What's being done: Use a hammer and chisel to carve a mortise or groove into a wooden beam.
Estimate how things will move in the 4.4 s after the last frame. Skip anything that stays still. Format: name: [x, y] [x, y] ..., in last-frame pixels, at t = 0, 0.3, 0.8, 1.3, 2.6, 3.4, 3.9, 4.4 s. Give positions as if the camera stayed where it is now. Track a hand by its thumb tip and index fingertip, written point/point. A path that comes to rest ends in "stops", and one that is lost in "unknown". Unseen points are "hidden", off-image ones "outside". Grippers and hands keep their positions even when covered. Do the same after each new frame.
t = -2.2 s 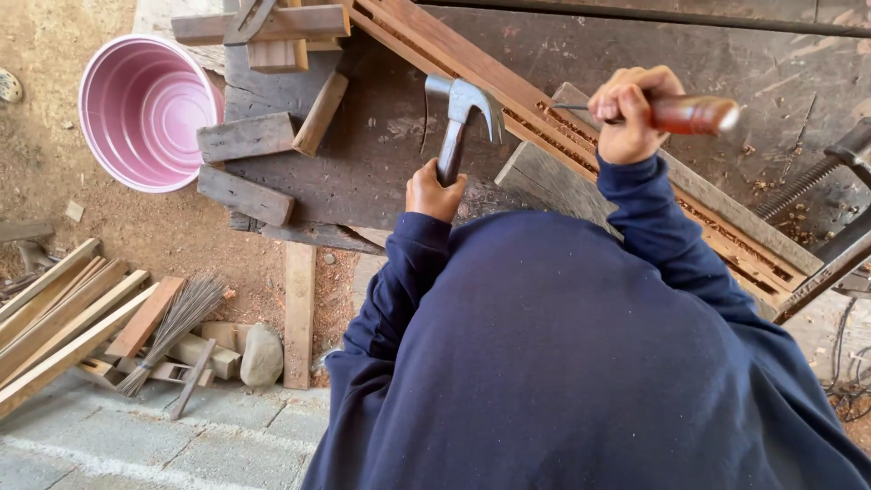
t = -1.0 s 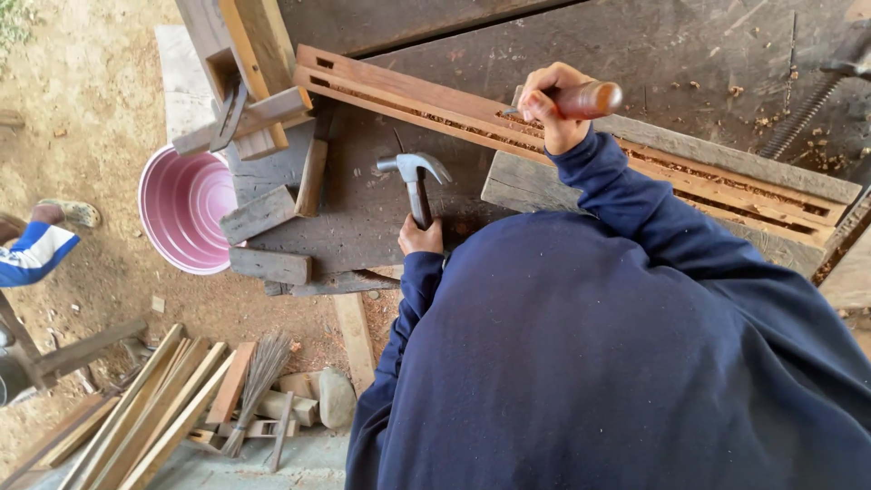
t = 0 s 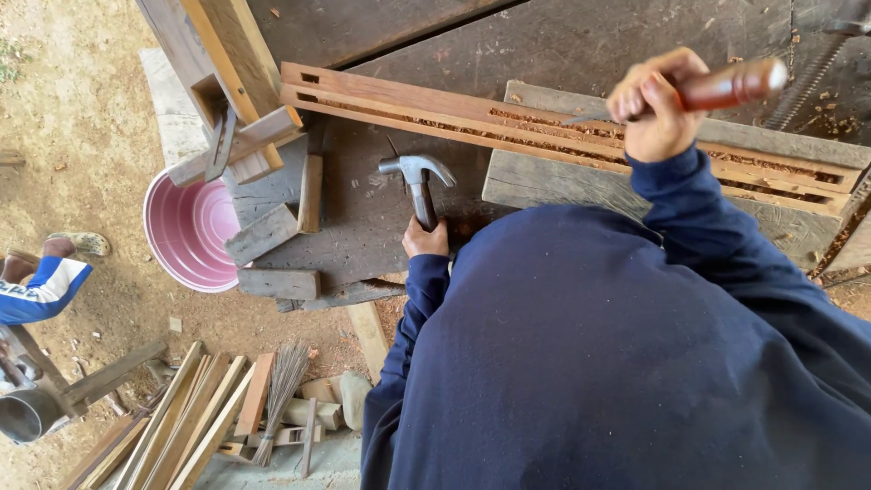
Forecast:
steel claw hammer: [418, 185] [420, 182] [422, 181] [422, 182] [371, 182] [389, 99] [455, 93] [469, 120]
chisel with reddish wooden handle: [685, 95] [557, 58] [510, 68] [501, 74] [491, 87] [488, 95] [486, 98] [470, 95]
left hand: [439, 216]/[429, 218] [442, 215]/[433, 216] [443, 215]/[433, 214] [442, 214]/[433, 213] [408, 209]/[405, 213] [415, 155]/[389, 154] [436, 171]/[415, 152] [437, 188]/[419, 167]
right hand: [650, 78]/[654, 81] [515, 59]/[524, 59] [465, 88]/[477, 88] [457, 96]/[469, 93] [480, 119]/[473, 119] [464, 128]/[458, 117] [468, 115]/[462, 100] [483, 129]/[457, 86]

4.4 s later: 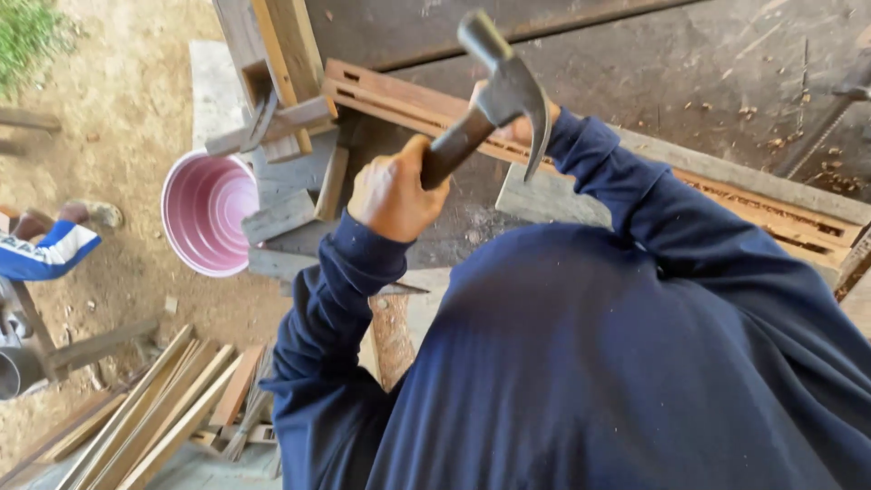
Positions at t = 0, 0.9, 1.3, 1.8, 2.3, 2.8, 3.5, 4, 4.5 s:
steel claw hammer: [482, 118] [383, 171] [420, 210] [411, 203] [414, 204] [411, 203] [414, 202] [383, 183] [508, 126]
chisel with reddish wooden handle: [487, 105] [457, 93] [407, 93] [595, 149] [576, 111] [536, 102] [534, 109] [519, 108] [523, 87]
left hand: [444, 178]/[430, 156] [415, 210]/[411, 219] [434, 244]/[425, 246] [429, 236]/[419, 236] [429, 238]/[421, 238] [428, 237]/[421, 238] [429, 237]/[422, 239] [402, 213]/[397, 219] [452, 186]/[436, 168]
right hand: [494, 136]/[475, 94] [450, 129]/[448, 124] [416, 118]/[411, 112] [563, 149]/[562, 145] [538, 113]/[540, 102] [503, 108]/[506, 102] [501, 115]/[502, 110] [486, 115]/[487, 113] [483, 112]/[484, 104]

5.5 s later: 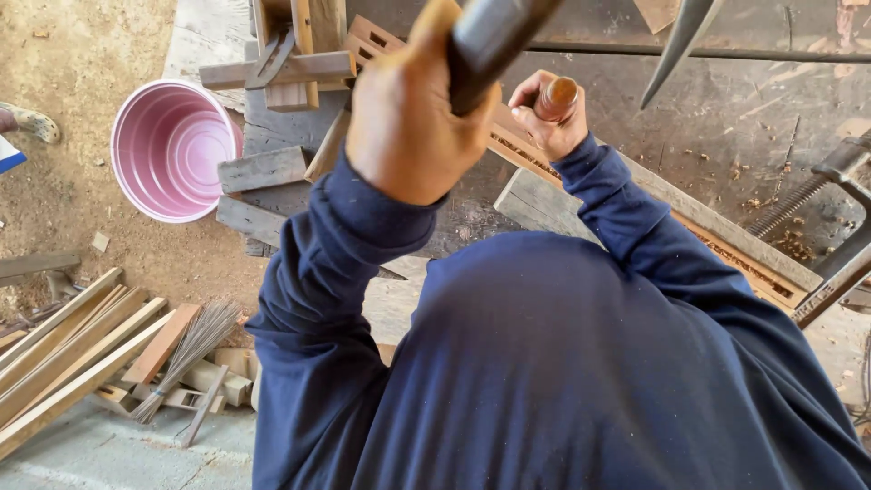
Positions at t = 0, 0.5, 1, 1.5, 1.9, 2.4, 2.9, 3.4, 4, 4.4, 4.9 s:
steel claw hammer: [510, 20] [583, 29] [440, 96] [411, 185] [403, 177] [414, 180] [406, 176] [409, 175] [410, 174] [394, 175] [457, 97]
chisel with reddish wooden handle: [554, 101] [552, 107] [545, 89] [483, 48] [562, 60] [651, 166] [588, 107] [584, 101] [520, 75] [524, 83] hidden
left hand: [492, 79]/[468, 42] [508, 113]/[487, 84] [445, 148]/[430, 147] [420, 219]/[409, 218] [417, 212]/[407, 212] [421, 216]/[410, 211] [420, 215]/[411, 213] [422, 214]/[414, 213] [421, 211]/[413, 209] [414, 205]/[406, 211] [446, 137]/[422, 123]
right hand: [517, 112]/[519, 107] [515, 103]/[507, 87] [510, 102]/[511, 96] [458, 68]/[458, 68] [526, 73]/[524, 74] [623, 154]/[623, 147] [554, 102]/[556, 95] [546, 99]/[548, 94] [483, 95]/[486, 93] [488, 109]/[489, 104] [503, 121]/[490, 98]

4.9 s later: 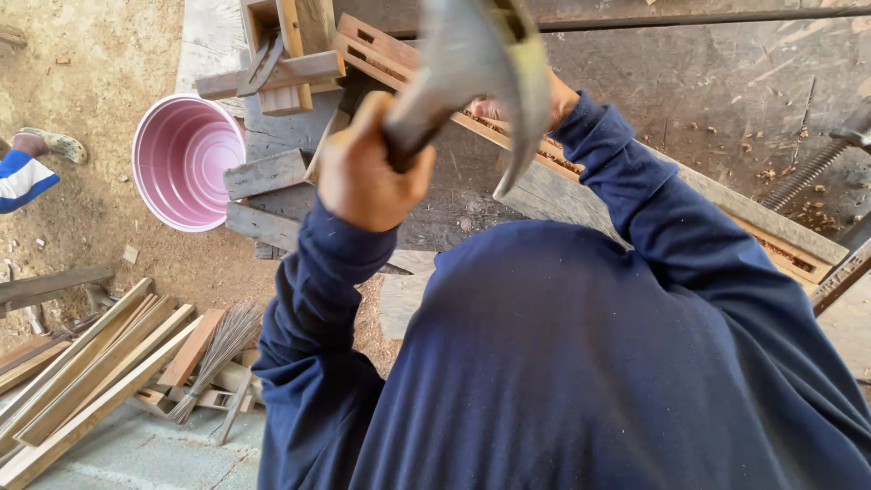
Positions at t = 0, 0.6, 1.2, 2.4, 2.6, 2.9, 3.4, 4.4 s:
steel claw hammer: [433, 98] [418, 66] [398, 138] [416, 192] stops
chisel with reddish wooden handle: hidden hidden [492, 74] [653, 111] [598, 89] [577, 82] [571, 82] [562, 82]
left hand: [425, 138]/[400, 126] [415, 119]/[404, 116] [412, 185]/[401, 189] [425, 226]/[417, 227] stops
right hand: [493, 116]/[478, 93] [496, 87]/[483, 79] [467, 108]/[466, 101] [627, 94]/[627, 99] [564, 76]/[568, 79] [539, 69]/[545, 74] [530, 72]/[536, 77] [519, 78]/[526, 83]

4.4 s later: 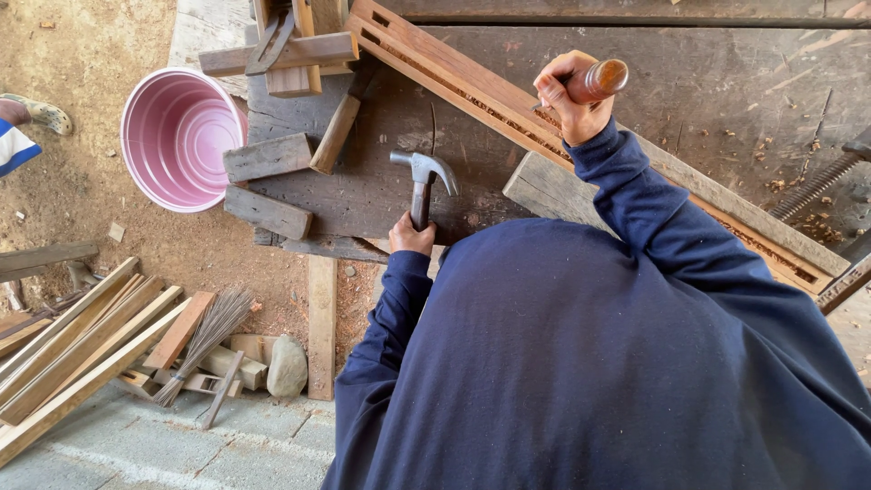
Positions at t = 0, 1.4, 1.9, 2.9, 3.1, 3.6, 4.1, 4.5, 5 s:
steel claw hammer: [422, 182] [530, 116] [441, 63] [452, 131] [413, 167] stops
chisel with reddish wooden handle: [585, 84] hidden hidden [535, 93] [530, 84] [451, 31] [655, 149] [609, 92] [589, 83]
left hand: [429, 221]/[422, 219] [478, 152]/[464, 136] [445, 123]/[418, 117] [463, 176]/[449, 175] [423, 206]/[414, 209] stops
right hand: [541, 77]/[547, 83] [510, 119]/[513, 81] [503, 111]/[503, 99] [500, 119]/[506, 105] [491, 102]/[498, 101] [438, 69]/[447, 65] [621, 128]/[627, 129] [570, 77]/[574, 80] [545, 72]/[551, 76]

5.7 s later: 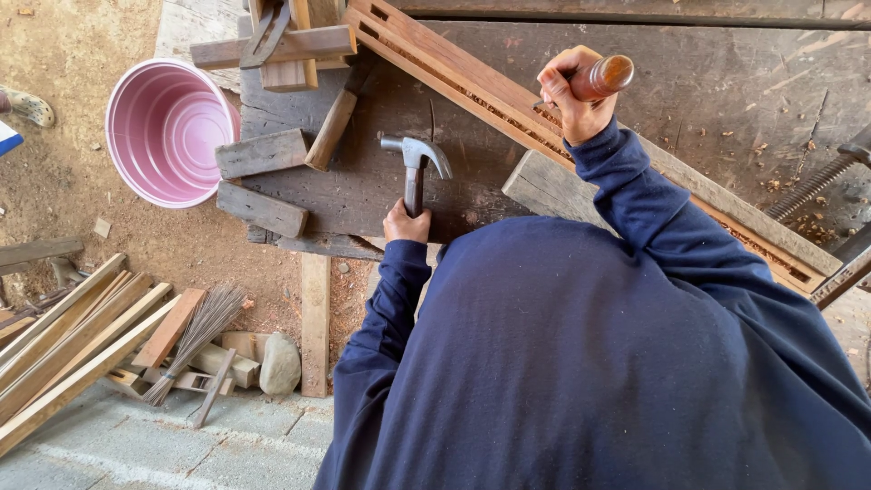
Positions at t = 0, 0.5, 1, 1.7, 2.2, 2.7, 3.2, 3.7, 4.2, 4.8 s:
steel claw hammer: [414, 167] [415, 167] [415, 167] [391, 135] [542, 63] [482, 2] [497, 1] [484, 103] [420, 154] [424, 159]
chisel with reddish wooden handle: [589, 83] [587, 83] [586, 82] [559, 77] [552, 87] [545, 80] [539, 74] [545, 69] [474, 12] [684, 155]
left hand: [424, 208]/[415, 207] [424, 208]/[414, 207] [423, 208]/[415, 207] [405, 170]/[394, 179] [492, 125]/[480, 105] [472, 90]/[455, 65] [474, 102]/[465, 77] [467, 156]/[457, 148] [431, 203]/[427, 205] [434, 201]/[427, 200]
right hand: [545, 71]/[551, 77] [541, 74]/[548, 79] [540, 73]/[548, 78] [510, 86]/[522, 86] [532, 69]/[532, 32] [505, 91]/[514, 91] [525, 70]/[516, 79] [513, 77]/[500, 80] [451, 43]/[469, 44] [647, 138]/[650, 142]

